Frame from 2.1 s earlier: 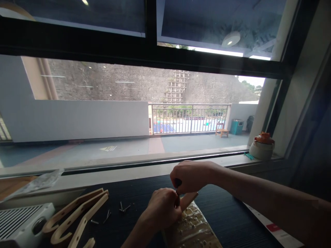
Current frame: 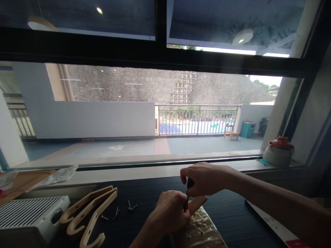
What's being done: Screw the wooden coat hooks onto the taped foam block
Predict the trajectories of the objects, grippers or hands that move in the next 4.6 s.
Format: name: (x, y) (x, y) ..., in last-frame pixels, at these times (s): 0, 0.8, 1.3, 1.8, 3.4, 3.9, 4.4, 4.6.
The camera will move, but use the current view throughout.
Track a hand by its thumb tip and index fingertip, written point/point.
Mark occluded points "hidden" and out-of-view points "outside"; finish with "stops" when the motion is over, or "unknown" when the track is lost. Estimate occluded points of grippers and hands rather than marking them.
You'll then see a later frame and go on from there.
black-handled screwdriver: (189, 187) (190, 188) (189, 188) (209, 175) hidden hidden (217, 209) (213, 207)
wooden coat hook: (194, 206) (194, 206) (194, 204) (187, 211) hidden hidden (185, 207) (186, 212)
taped foam block: (199, 231) (199, 231) (199, 231) (199, 231) (187, 223) (188, 225) (189, 227) (198, 240)
metal screw: hidden hidden hidden (188, 210) hidden hidden (188, 223) (189, 224)
left hand: (188, 209)/(187, 213) (188, 209)/(187, 214) (188, 209)/(187, 214) (184, 194)/(181, 186) (174, 245)/(174, 209) unknown
right hand: (192, 193)/(187, 186) (193, 188)/(188, 190) (190, 190)/(188, 188) (216, 175)/(209, 176) unknown

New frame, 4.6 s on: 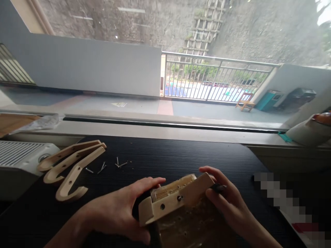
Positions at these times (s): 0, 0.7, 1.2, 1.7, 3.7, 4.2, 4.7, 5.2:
black-handled screwdriver: (219, 189) (208, 221) (193, 218) (189, 217) hidden (207, 154) (213, 149) (212, 148)
wooden coat hook: (178, 198) (188, 231) (183, 225) (182, 220) (187, 198) (182, 193) (185, 184) (183, 183)
taped foam block: (189, 219) (180, 209) stops
left hand: (143, 244)/(162, 181) (176, 227)/(174, 187) (169, 230)/(171, 211) (170, 223)/(170, 217) (176, 191)/(174, 192) (172, 188)/(173, 187) (174, 183)/(169, 186) (171, 182)/(167, 186)
right hand: (207, 191)/(202, 172) (219, 236)/(200, 208) (200, 239)/(187, 214) (196, 237)/(183, 205) unknown

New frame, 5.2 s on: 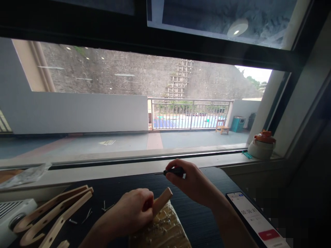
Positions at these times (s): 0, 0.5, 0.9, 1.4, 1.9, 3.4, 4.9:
black-handled screwdriver: (171, 172) (172, 174) (169, 179) (164, 185) (158, 190) (150, 188) (150, 187)
wooden coat hook: (159, 203) (158, 204) (145, 213) (145, 214) (152, 210) (154, 207) (154, 208)
metal screw: (158, 226) (158, 226) (158, 226) (158, 226) (147, 212) hidden hidden
left hand: (152, 208)/(150, 214) (150, 211)/(149, 215) (141, 197)/(143, 200) (142, 204)/(145, 207) (149, 209)/(148, 212) (148, 211)/(146, 217) (148, 211)/(145, 217)
right hand: (170, 175)/(167, 172) (167, 176)/(166, 176) (165, 177)/(167, 179) (159, 183)/(163, 186) (154, 189)/(157, 191) (149, 189)/(151, 192) (149, 187)/(153, 190)

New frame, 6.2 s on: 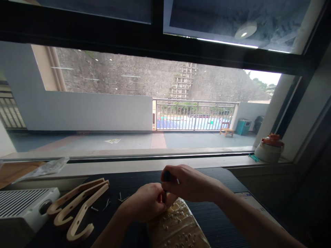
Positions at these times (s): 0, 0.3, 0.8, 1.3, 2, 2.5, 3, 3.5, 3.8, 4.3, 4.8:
black-handled screwdriver: (166, 183) (164, 183) (165, 186) (165, 184) (167, 183) (163, 188) (164, 187) (165, 187) (164, 187) (163, 188) (164, 190)
left hand: (165, 202)/(163, 207) (166, 203)/(162, 206) (167, 203)/(163, 207) (167, 202)/(163, 207) (165, 202)/(164, 209) (166, 201)/(165, 206) (171, 198)/(162, 208) (169, 200)/(163, 207) (169, 200)/(162, 209) (167, 201)/(164, 208) (170, 201)/(165, 208)

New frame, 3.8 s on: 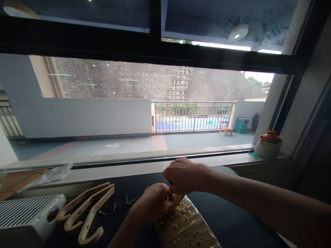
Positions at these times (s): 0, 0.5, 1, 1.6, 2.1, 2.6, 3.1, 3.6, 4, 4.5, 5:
left hand: (175, 200)/(169, 209) (174, 201)/(171, 208) (177, 200)/(172, 208) (172, 202)/(170, 210) (173, 202)/(170, 209) (174, 202)/(171, 208) (175, 202)/(171, 208) (175, 201)/(171, 210) (175, 201)/(171, 210) (175, 202)/(171, 209) (170, 207)/(170, 214)
right hand: (174, 191)/(175, 187) (172, 188)/(175, 185) (171, 188)/(173, 185) (172, 187)/(173, 184) (172, 188)/(173, 185) (171, 189)/(171, 184) (173, 187)/(172, 184) (171, 187)/(169, 183) (170, 184)/(172, 182) stops

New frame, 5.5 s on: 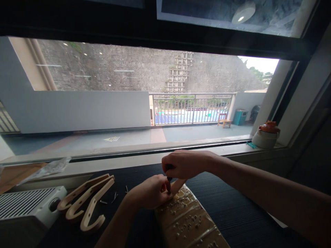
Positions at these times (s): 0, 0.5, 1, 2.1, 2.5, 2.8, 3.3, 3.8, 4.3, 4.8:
black-handled screwdriver: (169, 175) (169, 174) (168, 176) (168, 174) (168, 173) (168, 175) (168, 174) (169, 177) (167, 177) (167, 181)

